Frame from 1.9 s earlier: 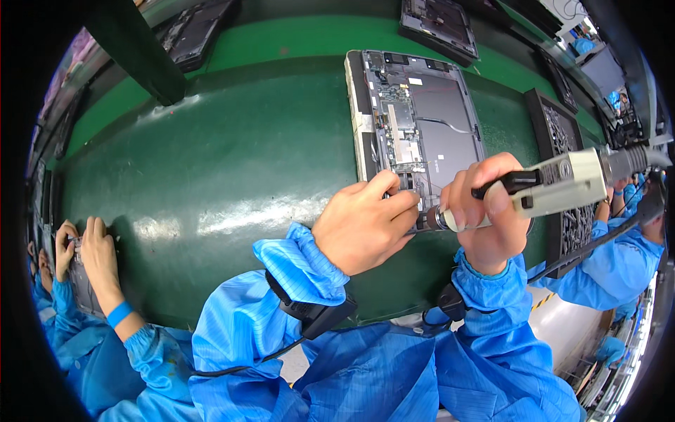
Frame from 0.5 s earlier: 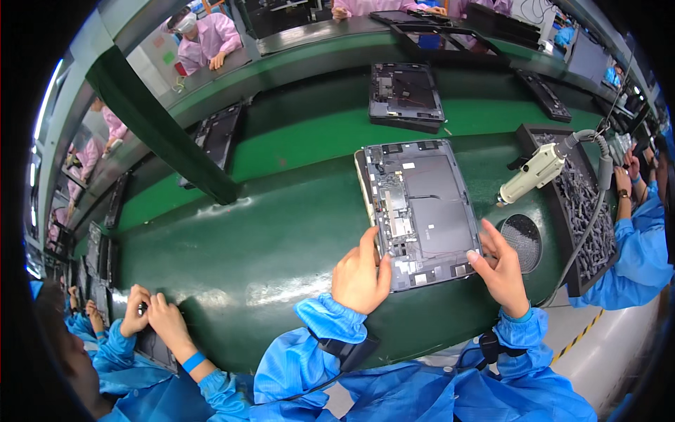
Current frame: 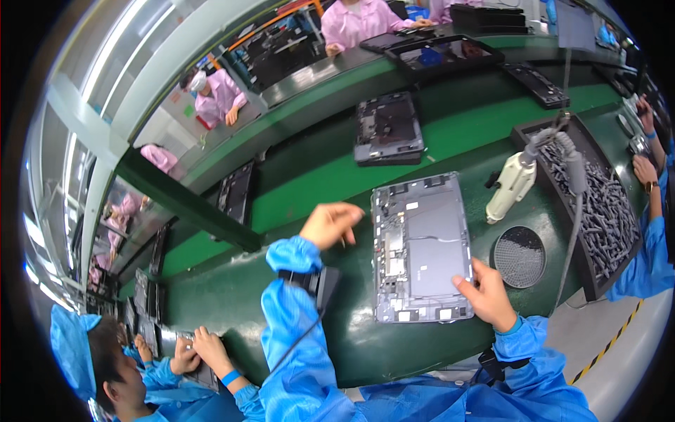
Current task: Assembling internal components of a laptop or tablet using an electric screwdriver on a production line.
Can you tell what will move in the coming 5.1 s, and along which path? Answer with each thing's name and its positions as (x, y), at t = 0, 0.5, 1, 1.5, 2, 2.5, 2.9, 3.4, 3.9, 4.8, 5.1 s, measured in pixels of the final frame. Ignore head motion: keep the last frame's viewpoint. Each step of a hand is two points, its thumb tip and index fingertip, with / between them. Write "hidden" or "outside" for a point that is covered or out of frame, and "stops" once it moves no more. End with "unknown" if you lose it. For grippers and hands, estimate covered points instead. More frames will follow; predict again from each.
open gray tablet chassis: (420, 250) (425, 249) (421, 252) (365, 192) (327, 176) stops
open gray tablet chassis: (388, 128) (382, 132) (373, 135) (315, 158) (393, 248) (413, 241) (413, 258) stops
small black speaker module: hidden hidden (401, 253) (401, 253) (401, 253) (401, 253) (425, 265) (435, 298) (423, 319) (429, 316) (433, 317)
left hand: (356, 219)/(358, 216) (369, 156)/(337, 161) (350, 142)/(353, 150) (291, 192)/(300, 191) (372, 296)/(380, 291) (395, 290)/(393, 298) (384, 285)/(383, 295) (416, 313)/(408, 304) (426, 321)/(421, 311) (429, 330)/(421, 310) (429, 332)/(423, 311)
right hand: (455, 280)/(454, 260) (444, 283)/(448, 262) (443, 285)/(446, 257) (404, 198)/(397, 193) (430, 253)/(433, 215) (452, 240)/(453, 211) (436, 267)/(425, 249) (438, 283)/(439, 280) (445, 290)/(448, 282) (442, 308)/(441, 306) (442, 310)/(439, 307)

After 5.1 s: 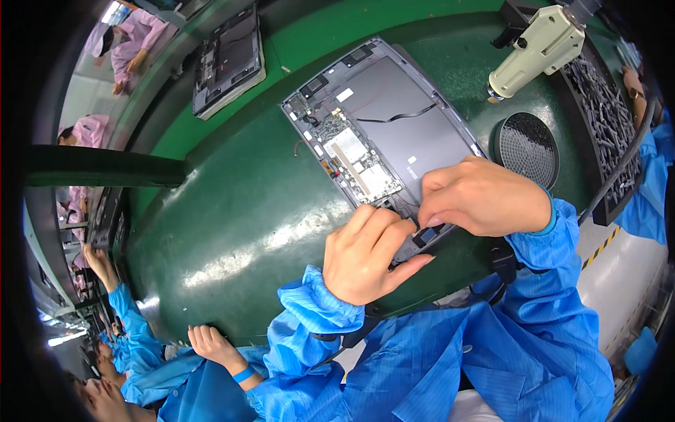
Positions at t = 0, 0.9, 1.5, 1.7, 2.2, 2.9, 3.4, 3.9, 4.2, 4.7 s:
cream electric screwdriver: (538, 51) (520, 45) (590, 125) (584, 118) (577, 115) (574, 177) (539, 190) (577, 179) (608, 152) (599, 139)
small black speaker module: (424, 236) (439, 220) stops
left hand: (418, 256)/(408, 229) (410, 248)/(420, 225) (407, 242)/(415, 225) (407, 244)/(414, 227) (406, 242)/(412, 225) (421, 240)/(424, 221) (424, 243)/(428, 219) (426, 242)/(429, 220) (416, 245)/(434, 224) (412, 248)/(425, 227)
right hand: (436, 226)/(431, 221) (491, 66)/(488, 52) (562, 114)/(554, 107) (563, 121)/(551, 112) (552, 122)/(540, 112) (509, 205)/(490, 169) (511, 216)/(478, 181) (565, 198)/(500, 114) (593, 132)/(577, 121) (576, 118)/(559, 109)

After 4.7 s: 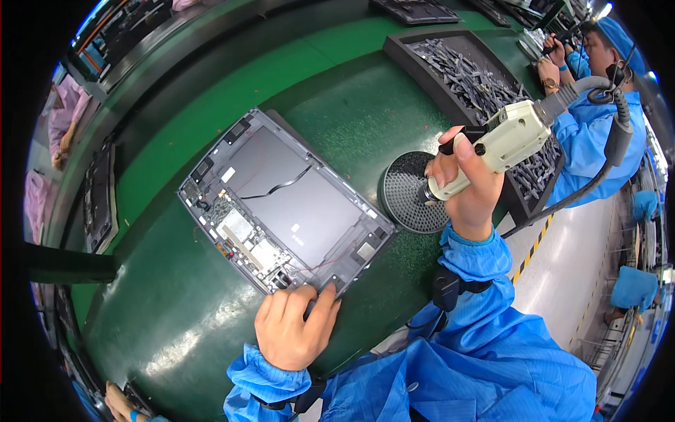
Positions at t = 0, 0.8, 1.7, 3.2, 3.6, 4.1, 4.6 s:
cream electric screwdriver: (496, 148) (501, 192) (325, 354) (386, 86) stops
open gray tablet chassis: (286, 209) (280, 220) (265, 221) (246, 224) (232, 222) (222, 224) (221, 226)
left hand: (327, 309)/(330, 289) (324, 319)/(311, 292) (325, 313)/(314, 290) (241, 267)/(235, 271) (241, 280)/(223, 254) (268, 286)/(228, 248) (277, 273)/(214, 240)
right hand: (463, 138)/(444, 133) (511, 166)/(459, 153) (311, 371)/(316, 311) (354, 241)/(340, 202) (339, 240)/(321, 212) (335, 243)/(317, 225) (350, 226)/(341, 172)

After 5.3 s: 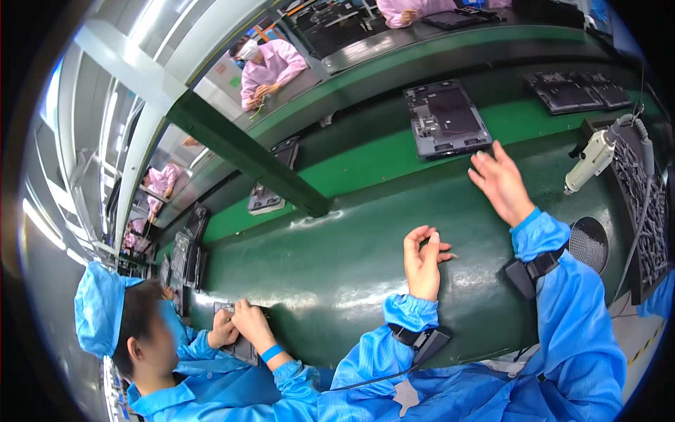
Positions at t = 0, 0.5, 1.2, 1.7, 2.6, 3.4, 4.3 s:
open gray tablet chassis: (561, 92) (561, 92) (561, 92) (561, 92) (561, 92) (536, 97) (493, 169)
left hand: (435, 236)/(428, 227) (468, 237)/(468, 238) (492, 217)/(490, 225) (481, 220)/(483, 219) (468, 206)/(469, 224) (509, 106)/(489, 117) (509, 212)/(503, 220)
right hand: (480, 157)/(487, 144) (462, 209)/(455, 202) (488, 210)/(481, 210) (477, 209)/(470, 208) (463, 205)/(456, 201) (477, 196)/(474, 192) (517, 180)/(520, 168)

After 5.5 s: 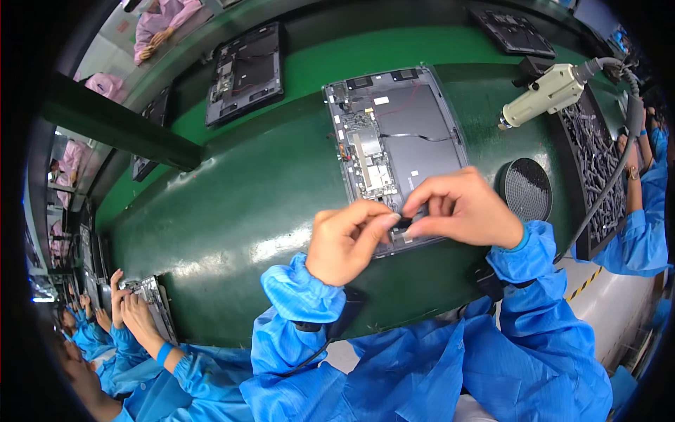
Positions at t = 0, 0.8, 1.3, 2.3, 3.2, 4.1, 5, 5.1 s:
cream electric screwdriver: (542, 96) (542, 96) (542, 96) (584, 140) (572, 151) (584, 165) (597, 194) (590, 195)
small black speaker module: (402, 223) (396, 229) (406, 240) (418, 230) stops
left hand: (385, 219)/(387, 216) (385, 244)/(382, 222) (379, 227)/(375, 216) (380, 238)/(389, 227) (378, 241)/(387, 228) (383, 248)/(391, 226) (395, 244)/(402, 228) (397, 244)/(404, 228)
right hand: (413, 231)/(420, 214) (436, 204)/(439, 192) (427, 239)/(428, 233) (550, 126)/(544, 114) (547, 145)/(540, 155) (564, 161)/(553, 160) (579, 178)/(557, 162) (575, 185)/(549, 168)

